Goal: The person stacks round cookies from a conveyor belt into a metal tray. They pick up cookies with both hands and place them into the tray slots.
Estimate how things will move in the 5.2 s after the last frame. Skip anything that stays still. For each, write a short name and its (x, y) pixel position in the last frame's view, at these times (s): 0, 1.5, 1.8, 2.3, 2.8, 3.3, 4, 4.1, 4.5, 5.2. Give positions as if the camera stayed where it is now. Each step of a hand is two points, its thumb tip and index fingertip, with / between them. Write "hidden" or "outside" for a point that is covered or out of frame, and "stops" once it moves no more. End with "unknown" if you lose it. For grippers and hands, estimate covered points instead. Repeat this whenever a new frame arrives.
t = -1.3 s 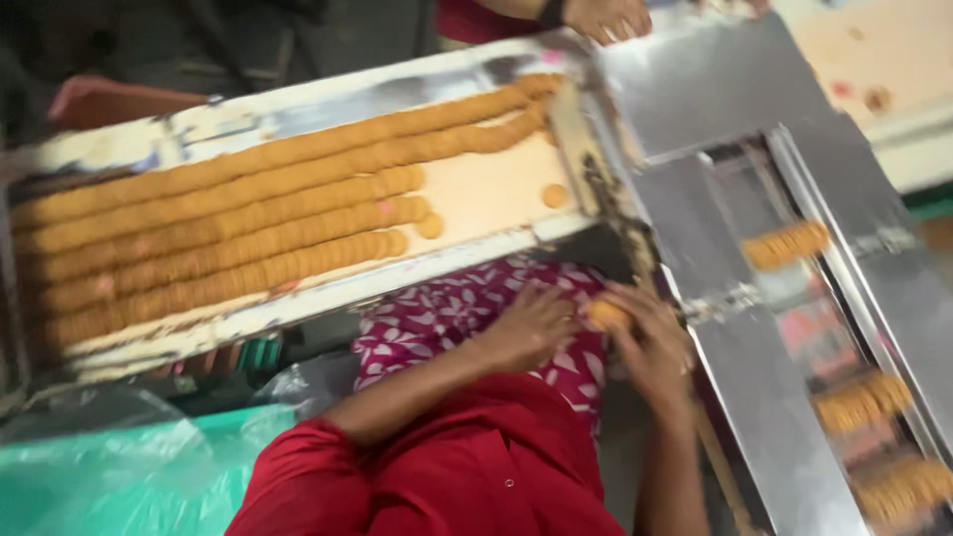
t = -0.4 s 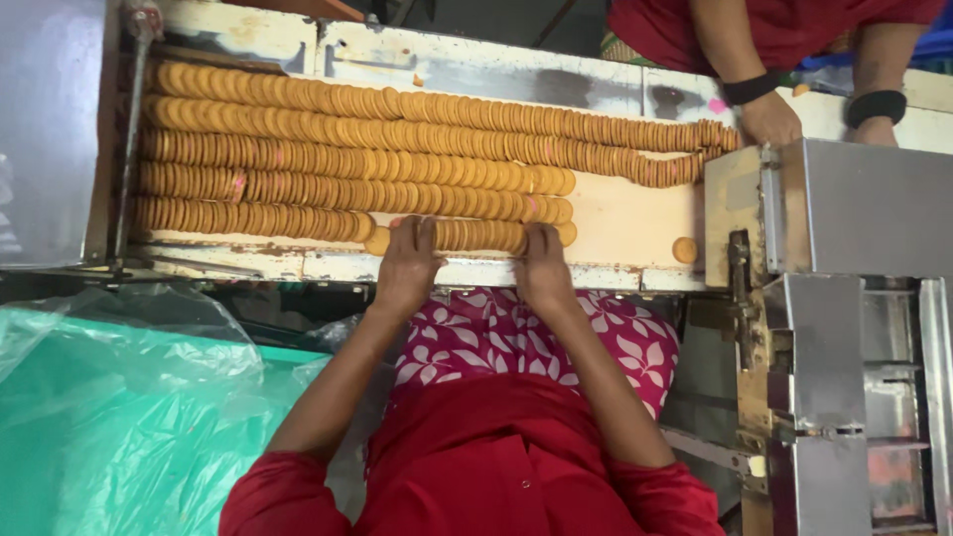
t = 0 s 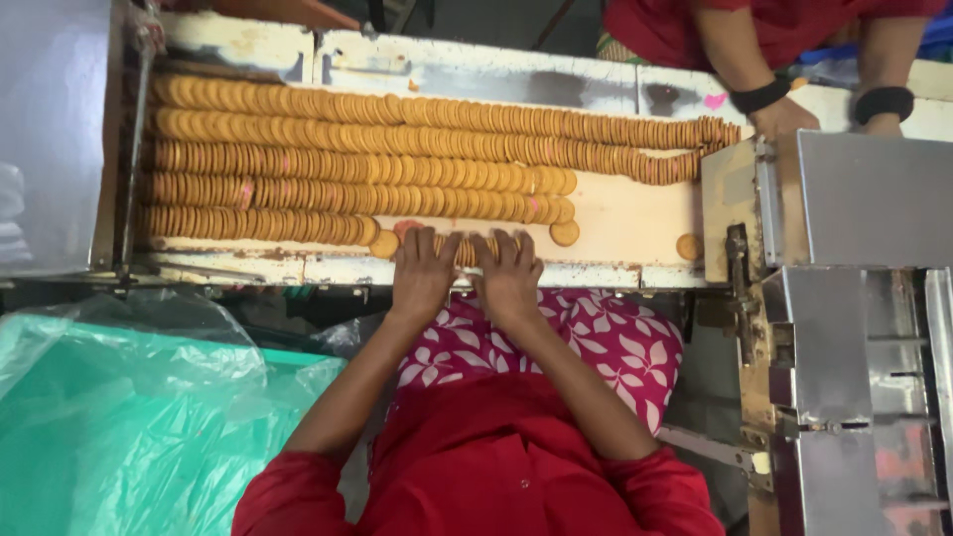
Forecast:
stack of round cookies: (436, 249) (534, 247) (576, 241) outside outside hidden hidden hidden hidden hidden
stack of round cookies: (496, 249) outside outside outside outside hidden hidden hidden hidden hidden
stack of round cookies: (536, 208) (536, 208) (536, 208) (536, 208) (536, 208) (568, 203) (558, 214) (563, 214) (560, 215) (567, 222)
stack of round cookies: (454, 203) (454, 203) (454, 203) (454, 203) (454, 203) (479, 199) (497, 207) (500, 205) (502, 205) (505, 215)
left hand: (463, 271)/(459, 228) (529, 265)/(538, 229) (570, 253)/(577, 215) outside (730, 453)/(787, 437) (464, 224)/(468, 193) (557, 237)/(546, 194) (565, 231)/(552, 192) (570, 230)/(558, 198) (534, 243)/(538, 203)
right hand: (479, 278)/(482, 234) (570, 236)/(595, 220) (584, 240)/(601, 231) outside outside (589, 231)/(617, 186) (576, 232)/(577, 203) (575, 237)/(579, 207) (624, 250)/(642, 225) (543, 242)/(553, 204)

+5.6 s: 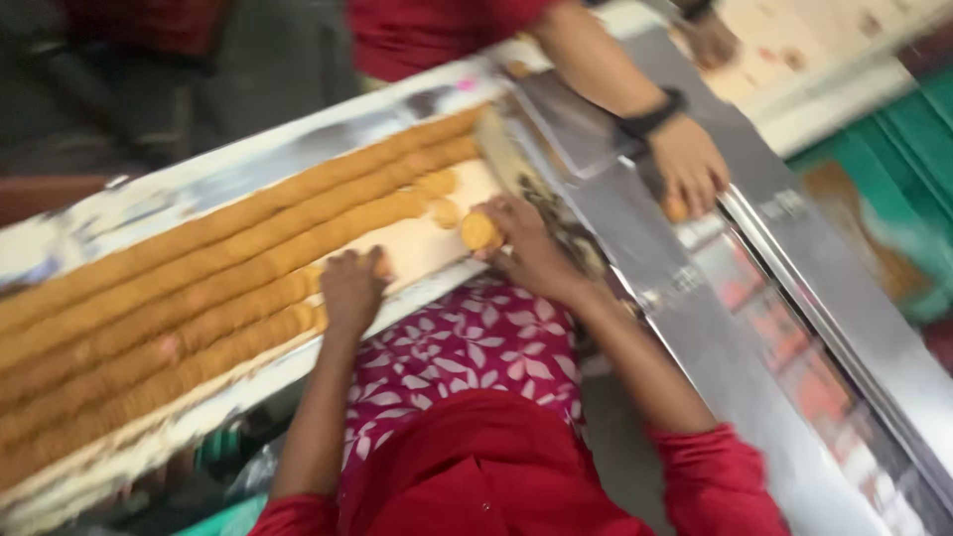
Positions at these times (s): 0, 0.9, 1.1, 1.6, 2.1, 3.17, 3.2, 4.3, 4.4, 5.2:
stack of round cookies: (482, 229) (715, 250) (715, 250) (715, 250) (715, 250) (715, 250) (715, 250) hidden hidden hidden
stack of round cookies: (365, 268) (381, 270) (389, 269) (402, 260) (435, 159) (692, 209) (690, 217) hidden hidden hidden
stack of round cookies: hidden hidden hidden hidden hidden hidden hidden (437, 189) (422, 202) (448, 209)
stack of round cookies: hidden hidden hidden hidden hidden hidden hidden (372, 200) (372, 200) (392, 206)
left hand: (391, 282)/(378, 255) (405, 278)/(391, 247) (404, 275)/(395, 246) (418, 267)/(405, 239) (453, 181)/(432, 137) (707, 228)/(711, 192) (704, 233)/(711, 197) (450, 207)/(453, 176) (437, 216)/(437, 184) (423, 240)/(408, 203)
right hand: (485, 257)/(486, 211) (583, 199)/(567, 168) (459, 184)/(454, 165) (456, 188)/(447, 167) (477, 174)/(468, 167) (727, 211)/(731, 200) (726, 216)/(728, 204) (497, 220)/(491, 209) (478, 221)/(473, 207) (436, 236)/(438, 198)

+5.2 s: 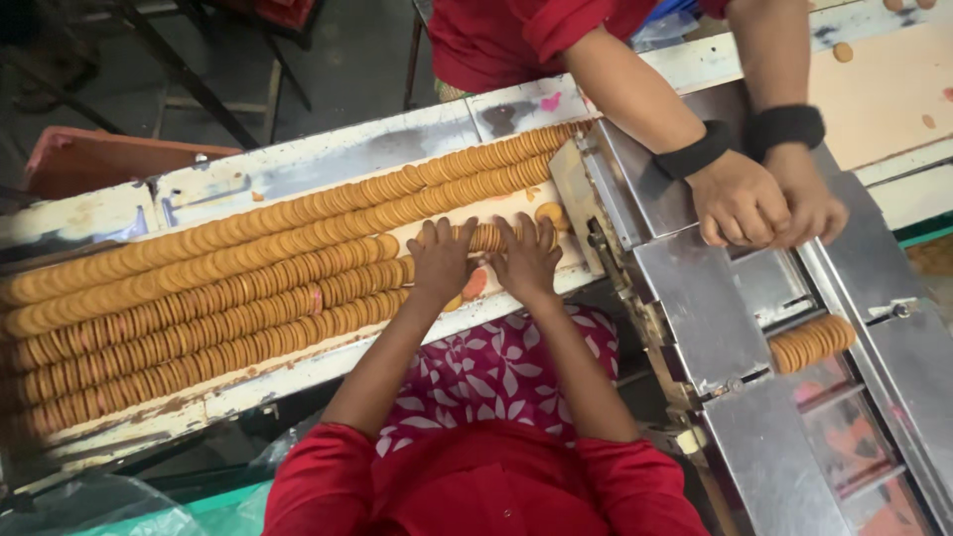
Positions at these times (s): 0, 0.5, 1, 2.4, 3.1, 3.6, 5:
stack of round cookies: (509, 235) (532, 233) (913, 394) hidden hidden hidden hidden
stack of round cookies: (454, 238) (481, 232) (847, 334) outside hidden hidden hidden
small bunch of round cookies: hidden hidden hidden (826, 422) (476, 296) hidden hidden
stack of round cookies: hidden hidden hidden (481, 307) (400, 323) (420, 337) (906, 339)
stack of round cookies: hidden hidden hidden (531, 298) (455, 300) (476, 313) outside
left hand: (479, 264)/(469, 225) (491, 244)/(481, 202) (798, 331)/(791, 282) (787, 399)/(786, 364) (446, 335)/(450, 307) (401, 349)/(404, 319) (873, 343)/(865, 305)
right hand: (493, 262)/(500, 224) (515, 252)/(531, 211) (888, 421)/(928, 373) (857, 436)/(863, 406) (489, 311)/(481, 281) (473, 330)/(481, 288) (942, 517)/(935, 470)

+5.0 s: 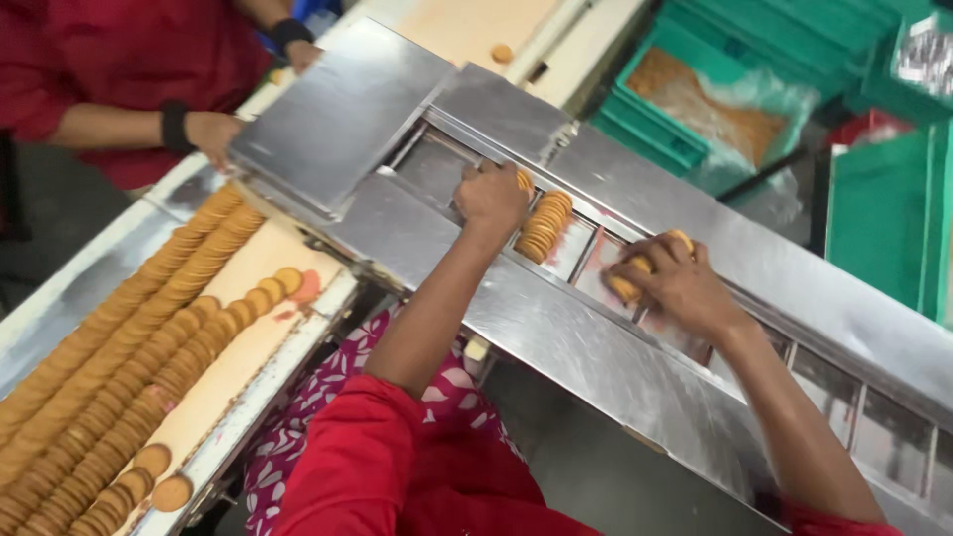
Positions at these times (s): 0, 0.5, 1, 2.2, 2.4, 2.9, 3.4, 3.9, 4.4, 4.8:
stack of round cookies: (517, 183) (556, 242) (556, 242) hidden hidden hidden hidden hidden hidden hidden
stack of round cookies: (643, 268) (687, 319) (687, 319) hidden hidden hidden hidden hidden hidden hidden
small bunch of round cookies: (677, 243) (774, 203) (317, 319) (274, 261) (267, 252) hidden hidden hidden hidden hidden
stack of round cookies: hidden hidden hidden hidden hidden (231, 343) (231, 361) (261, 358) (253, 343) (260, 349)
left hand: (529, 195)/(508, 169) (518, 293)/(501, 228) (311, 376)/(303, 343) (255, 292)/(226, 245) (262, 269)/(246, 215) (219, 288)/(209, 251) (233, 384)/(199, 360) (274, 365)/(240, 331) (280, 362)/(265, 340) (271, 351)/(265, 336)
right hand: (640, 295)/(612, 264) (742, 236)/(736, 203) (338, 318)/(332, 308) (280, 266)/(285, 247) (276, 268)/(276, 247) (260, 302)/(238, 267) (266, 292)/(239, 274) (276, 330)/(264, 305) (282, 315)/(274, 291) (278, 303)/(273, 289)

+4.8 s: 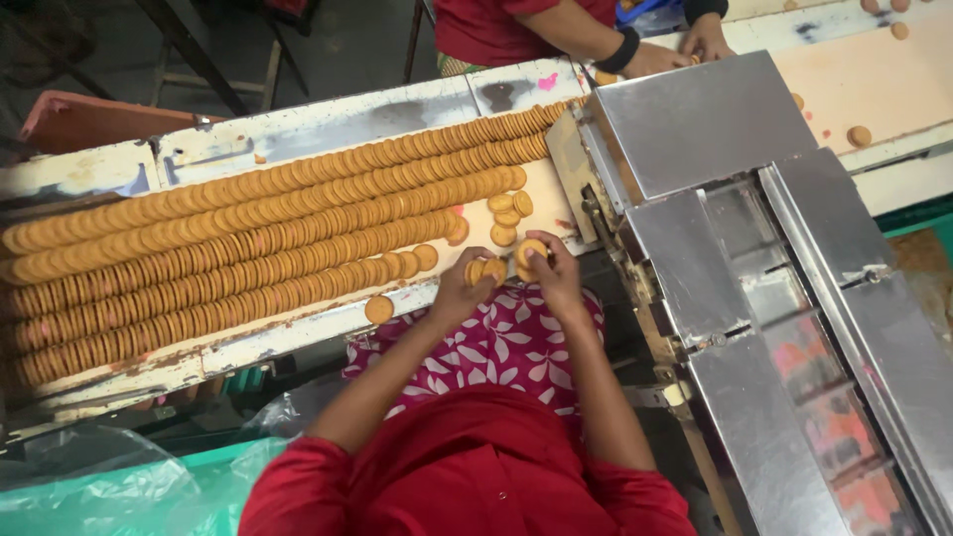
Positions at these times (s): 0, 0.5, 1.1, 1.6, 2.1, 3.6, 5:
stack of round cookies: (485, 271) (487, 274) (468, 289) (466, 286) (505, 300) hidden (445, 349)
stack of round cookies: hidden hidden hidden hidden (512, 186) (505, 170) (486, 190)
left hand: (495, 280)/(494, 264) (460, 265)/(471, 260) (451, 278)/(465, 269) (449, 278)/(459, 266) (474, 277)/(504, 273) (502, 252)/(513, 236) (441, 332)/(454, 324)
right hand: (532, 249)/(532, 234) (510, 263)/(510, 245) (491, 248)/(507, 227) (469, 287)/(480, 264) (506, 298)/(514, 270) (521, 199)/(530, 157) (489, 206)/(494, 178)

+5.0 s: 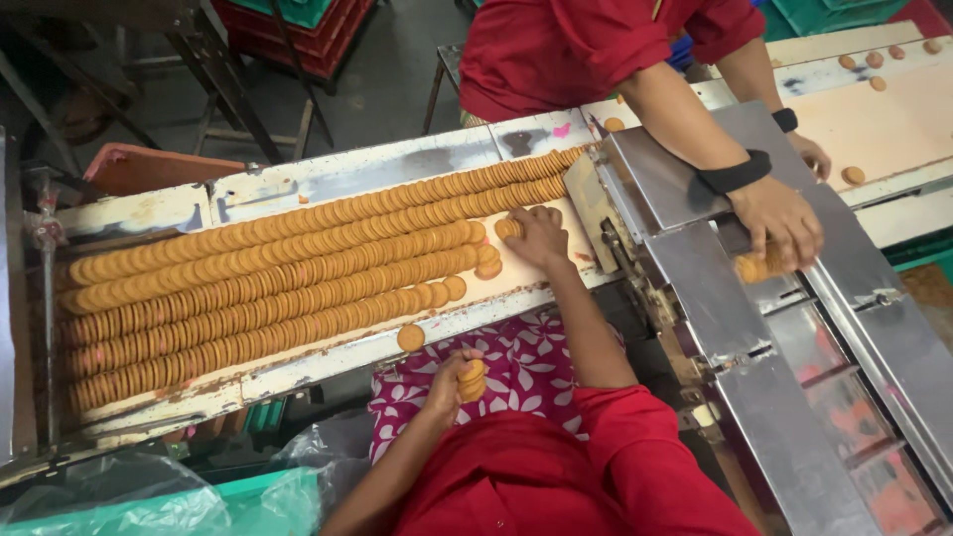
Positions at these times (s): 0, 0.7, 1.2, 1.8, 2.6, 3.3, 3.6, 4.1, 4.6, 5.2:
stack of round cookies: (471, 380) (505, 384) (507, 378) (460, 398) (408, 331) hidden hidden hidden hidden hidden
stack of round cookies: (511, 228) (837, 305) (893, 436) hidden hidden hidden hidden hidden hidden hidden
stack of round cookies: hidden hidden hidden hidden (380, 303) (380, 303) (377, 305) (415, 300) (431, 303) (697, 288)
stack of round cookies: hidden hidden hidden hidden (439, 288) (442, 292) (444, 293) (472, 289) (483, 295) (818, 291)
left hand: (467, 363)/(479, 355) (506, 361)/(516, 359) (508, 360)/(516, 358) (458, 377)/(465, 370) (415, 349)/(409, 330) (473, 298)/(477, 276) (373, 331)/(369, 297) (437, 328)/(422, 291) (451, 322)/(448, 285) (707, 309)/(702, 263)
right hand: (511, 243)/(514, 218) (812, 326)/(829, 284) (742, 319)/(746, 280) (521, 252)/(519, 229) (494, 316)/(484, 289) (506, 275)/(514, 262) (455, 321)/(463, 280) (476, 311)/(472, 278) (468, 319)/(463, 283) (789, 316)/(819, 270)

